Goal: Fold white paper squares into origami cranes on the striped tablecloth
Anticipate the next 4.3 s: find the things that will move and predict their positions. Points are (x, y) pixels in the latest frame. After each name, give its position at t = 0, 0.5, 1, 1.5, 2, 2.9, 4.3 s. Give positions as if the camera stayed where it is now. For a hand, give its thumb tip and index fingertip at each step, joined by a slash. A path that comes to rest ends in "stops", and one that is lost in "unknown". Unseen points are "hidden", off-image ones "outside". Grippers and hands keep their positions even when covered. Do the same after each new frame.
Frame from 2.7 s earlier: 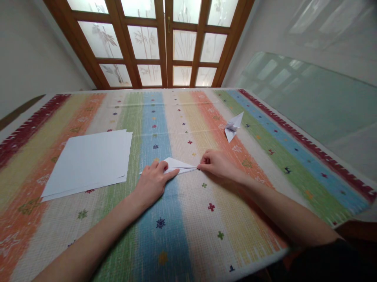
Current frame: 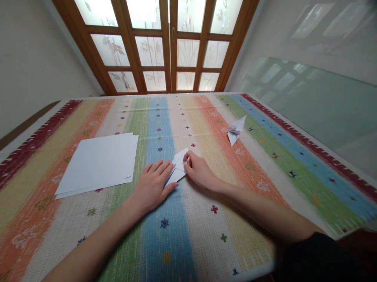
partly folded white origami paper: (178, 167) (177, 176) (175, 174) (175, 176) (175, 175) (173, 175) (178, 172)
left hand: (176, 181)/(173, 165) (175, 189)/(177, 169) (167, 186)/(166, 186) (165, 184)/(164, 188) (166, 184)/(163, 188) (164, 180)/(159, 184) (180, 216)/(178, 181)
right hand: (188, 165)/(183, 162) (180, 191)/(177, 181) (177, 183)/(179, 184) (180, 180)/(180, 182) (179, 177)/(180, 179) (177, 171)/(180, 172) (182, 174)/(185, 177)

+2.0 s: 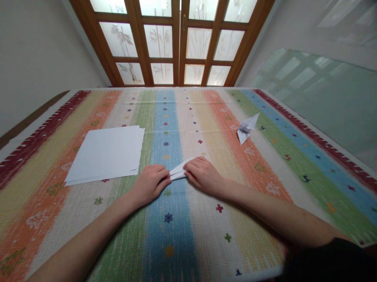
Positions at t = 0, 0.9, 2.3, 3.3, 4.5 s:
partly folded white origami paper: (180, 171) (178, 170) (183, 168) (187, 167) (182, 170)
left hand: (171, 180)/(168, 183) (169, 175)/(163, 179) (184, 212)/(183, 177) unknown
right hand: (185, 173)/(185, 175) (182, 167)/(185, 168) (187, 170)/(190, 173) (196, 169)/(199, 168) (174, 201)/(174, 165)

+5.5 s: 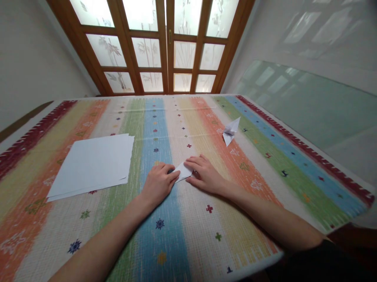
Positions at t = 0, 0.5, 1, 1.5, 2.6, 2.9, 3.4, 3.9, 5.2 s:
partly folded white origami paper: (183, 171) (179, 171) (167, 162) (168, 167) (170, 178) (171, 174) (170, 157) (163, 157) (168, 164)
left hand: (178, 176)/(179, 176) (171, 169)/(164, 158) (163, 159)/(163, 159) (165, 163)/(166, 170) (168, 164)/(163, 172) (170, 166)/(165, 164) (146, 157)/(162, 156) (158, 157)/(158, 155) (169, 166)/(159, 163)
right hand: (187, 179)/(183, 165) (184, 169)/(184, 168) (170, 167)/(176, 164) (169, 167)/(175, 172) (168, 169)/(174, 170) (172, 162)/(177, 165) (174, 160)/(177, 157) (172, 163)/(174, 160) (173, 163)/(178, 161)

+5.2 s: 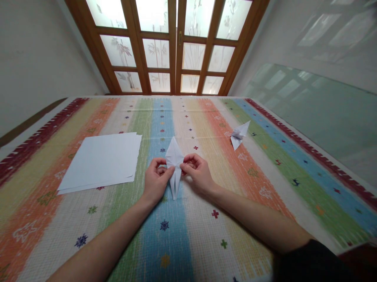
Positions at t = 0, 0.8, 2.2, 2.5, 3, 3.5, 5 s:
partly folded white origami paper: (174, 164) (173, 164) (175, 165) (176, 164) (177, 163) (171, 160) (182, 172)
left hand: (176, 167)/(165, 163) (175, 166)/(171, 168) (176, 168)/(172, 176) (176, 169)/(175, 174) (179, 170)/(177, 171) (177, 166)/(174, 162) (183, 168)/(178, 175)
right hand: (180, 165)/(185, 162) (178, 167)/(180, 162) (181, 169)/(180, 170) (180, 169)/(182, 169) (177, 169)/(186, 162) (179, 170)/(180, 169) (181, 160)/(187, 169)

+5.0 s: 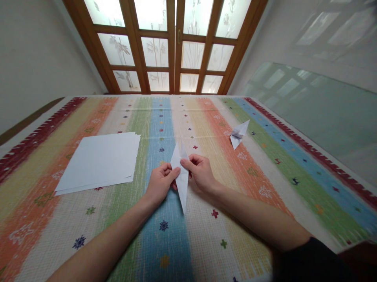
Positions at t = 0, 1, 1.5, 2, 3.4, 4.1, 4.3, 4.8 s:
partly folded white origami paper: (181, 172) (185, 184) (166, 161) (157, 157) (173, 164) stops
left hand: (182, 168)/(177, 175) (189, 179)/(179, 182) (171, 162)/(167, 168) (164, 156)/(161, 158) (174, 163)/(167, 148) (174, 167)/(171, 169) (175, 164)/(170, 171) (175, 164)/(169, 173)
right hand: (180, 160)/(186, 169) (182, 153)/(182, 160) (170, 170)/(175, 172) (164, 183)/(170, 189) (176, 170)/(174, 170) (175, 169)/(177, 166) stops

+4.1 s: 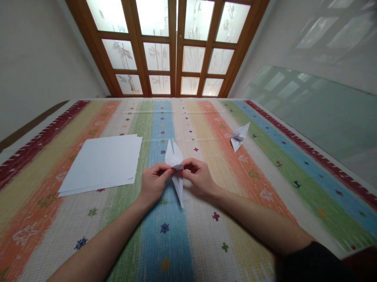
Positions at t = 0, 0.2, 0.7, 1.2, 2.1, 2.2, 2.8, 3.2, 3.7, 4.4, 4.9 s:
partly folded white origami paper: (175, 166) (175, 168) (175, 168) (176, 170) (178, 168) (178, 168) (173, 169) (175, 169) (177, 166) (164, 159) (172, 164)
left hand: (175, 169)/(173, 171) (176, 166)/(171, 173) (176, 166)/(171, 175) (180, 170)/(173, 167) (179, 170)/(169, 173) (178, 170)/(168, 170) (173, 167)/(167, 178) (175, 168)/(168, 179) (172, 166)/(168, 169) (169, 162)/(169, 167) (170, 163)/(173, 163)
right hand: (176, 171)/(178, 168) (176, 172)/(177, 168) (177, 170)/(178, 170) (179, 167)/(179, 169) (180, 168)/(186, 172) (180, 168)/(188, 168) (174, 174)/(181, 164) (175, 173)/(179, 169) (178, 168)/(181, 166) (181, 173)/(168, 164) (178, 170)/(174, 167)

